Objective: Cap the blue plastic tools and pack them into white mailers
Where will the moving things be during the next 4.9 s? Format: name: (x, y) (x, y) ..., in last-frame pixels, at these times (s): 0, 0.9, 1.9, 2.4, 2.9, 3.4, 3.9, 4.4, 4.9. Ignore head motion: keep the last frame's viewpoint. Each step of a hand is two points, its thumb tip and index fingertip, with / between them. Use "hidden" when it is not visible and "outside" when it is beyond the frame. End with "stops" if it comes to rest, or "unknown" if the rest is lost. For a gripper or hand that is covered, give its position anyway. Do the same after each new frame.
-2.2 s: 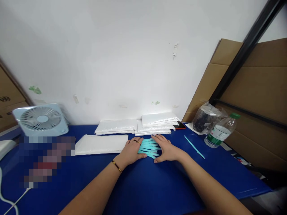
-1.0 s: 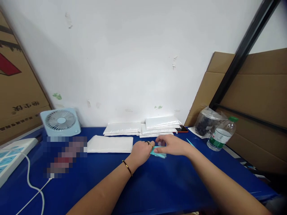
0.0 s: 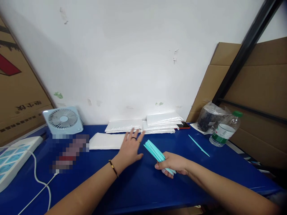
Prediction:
bundle of blue plastic tools: (158, 156) (182, 147) (169, 143) hidden hidden hidden hidden hidden hidden
white padded mailer: (109, 142) (140, 158) (157, 146) (149, 140) (146, 138) (150, 131) (145, 166) (147, 157) (117, 117)
left hand: (143, 151)/(145, 137) (125, 156)/(115, 138) (152, 155)/(156, 140) (149, 149)/(153, 133) (146, 145)/(151, 132) (148, 120)/(148, 114) (135, 191)/(147, 177) (146, 178)/(151, 169) (116, 154)/(116, 146)
right hand: (155, 167)/(162, 169) (179, 156)/(185, 158) (172, 143)/(162, 136) (166, 132)/(156, 123) (159, 124)/(156, 122) (161, 109)/(158, 110) (162, 199)/(152, 190) unknown

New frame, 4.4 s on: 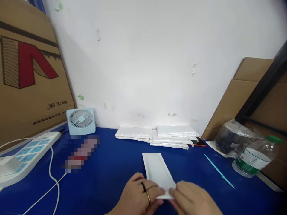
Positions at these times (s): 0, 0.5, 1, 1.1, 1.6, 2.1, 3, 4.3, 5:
white padded mailer: (158, 174) (131, 124) (136, 127) stops
white padded mailer: (176, 130) (176, 130) (176, 130) (176, 130) (173, 125) (144, 151) (149, 137) (110, 128) (139, 132)
bunch of blue plastic tools: hidden hidden hidden hidden hidden hidden (189, 164) (164, 163) (164, 163)
left hand: (157, 199)/(164, 189) (128, 164)/(128, 155) (137, 165)/(138, 156) (139, 166)/(140, 156) (148, 159)/(152, 157) (132, 133)/(136, 134) (157, 136)/(145, 123) (126, 133)/(119, 111) (141, 141)/(145, 122)

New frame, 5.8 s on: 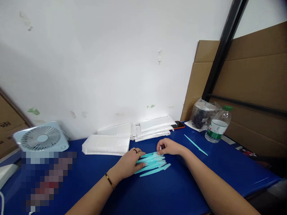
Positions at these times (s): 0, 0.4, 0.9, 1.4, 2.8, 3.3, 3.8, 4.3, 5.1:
blue plastic tool: (150, 155) (149, 150) (148, 145) (148, 145) (148, 145) hidden hidden hidden hidden
blue plastic tool: hidden hidden (149, 158) (149, 152) hidden hidden hidden hidden hidden
left hand: (146, 164)/(149, 157) (141, 151)/(141, 153) (143, 160)/(141, 160) (142, 150)/(141, 153) (142, 153)/(141, 154) (146, 162)/(143, 164) (148, 165)/(145, 163) (144, 154)/(143, 153) (144, 156)/(142, 156)
right hand: (158, 155)/(158, 153) (158, 148)/(159, 148) (158, 157)/(159, 155) (158, 148)/(159, 148) (159, 150)/(160, 149) (163, 160)/(164, 158) (164, 165)/(164, 161) (160, 154)/(162, 153) (160, 156)/(162, 157)

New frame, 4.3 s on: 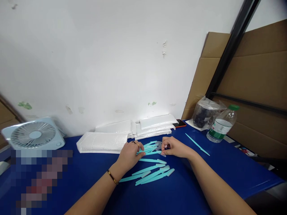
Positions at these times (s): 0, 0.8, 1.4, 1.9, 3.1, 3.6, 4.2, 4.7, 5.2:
bunch of blue plastic tools: (150, 173) (150, 173) (150, 173) (150, 173) (150, 173) (150, 173) (150, 173) (150, 173) (154, 158)
left hand: (145, 153)/(143, 153) (144, 155)/(143, 156) (147, 167)/(145, 168) (145, 169)/(142, 164) (149, 158)/(146, 159) (156, 174)/(151, 168) (158, 180)/(153, 169) (148, 162)/(145, 160) (156, 168)/(153, 153)
right hand: (161, 154)/(163, 153) (161, 156)/(163, 156) (160, 167)/(162, 163) (163, 149)/(164, 149) (160, 158)/(162, 158) (163, 156)/(164, 155) (166, 156)/(166, 154) (169, 159)/(169, 157) (162, 143)/(158, 143)

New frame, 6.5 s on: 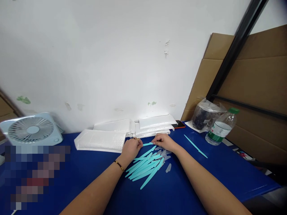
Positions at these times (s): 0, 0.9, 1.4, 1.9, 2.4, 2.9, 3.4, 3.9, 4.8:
left hand: (141, 145)/(142, 145) (142, 151)/(143, 151) (140, 150)/(142, 150) (148, 159)/(144, 156) (144, 150)/(143, 154) (145, 149)/(144, 153) (148, 160)/(146, 157) (144, 148)/(143, 153) (146, 147)/(145, 150)
right hand: (154, 143)/(152, 142) (159, 146)/(158, 146) (158, 146)/(156, 147) (165, 147)/(163, 146) (160, 147)/(159, 146) (157, 148)/(155, 148) (165, 148)/(164, 146) (163, 148)/(164, 146) (157, 148)/(157, 147)

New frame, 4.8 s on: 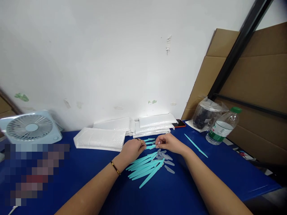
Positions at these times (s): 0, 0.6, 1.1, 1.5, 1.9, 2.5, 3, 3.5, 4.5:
left hand: (145, 146)/(145, 149) (141, 151)/(141, 155) (141, 150)/(141, 153) (141, 149)/(141, 153) (142, 148)/(141, 152) (141, 157)/(140, 157) (141, 149)/(139, 151) (145, 148)/(144, 150) (146, 146)/(147, 139)
right hand: (156, 147)/(157, 146) (163, 149)/(163, 148) (162, 148)/(162, 147) (160, 149)/(161, 149) (159, 149)/(160, 148) (159, 152)/(158, 152) (159, 146)/(158, 147) (155, 148)/(154, 149) (164, 151)/(165, 149)

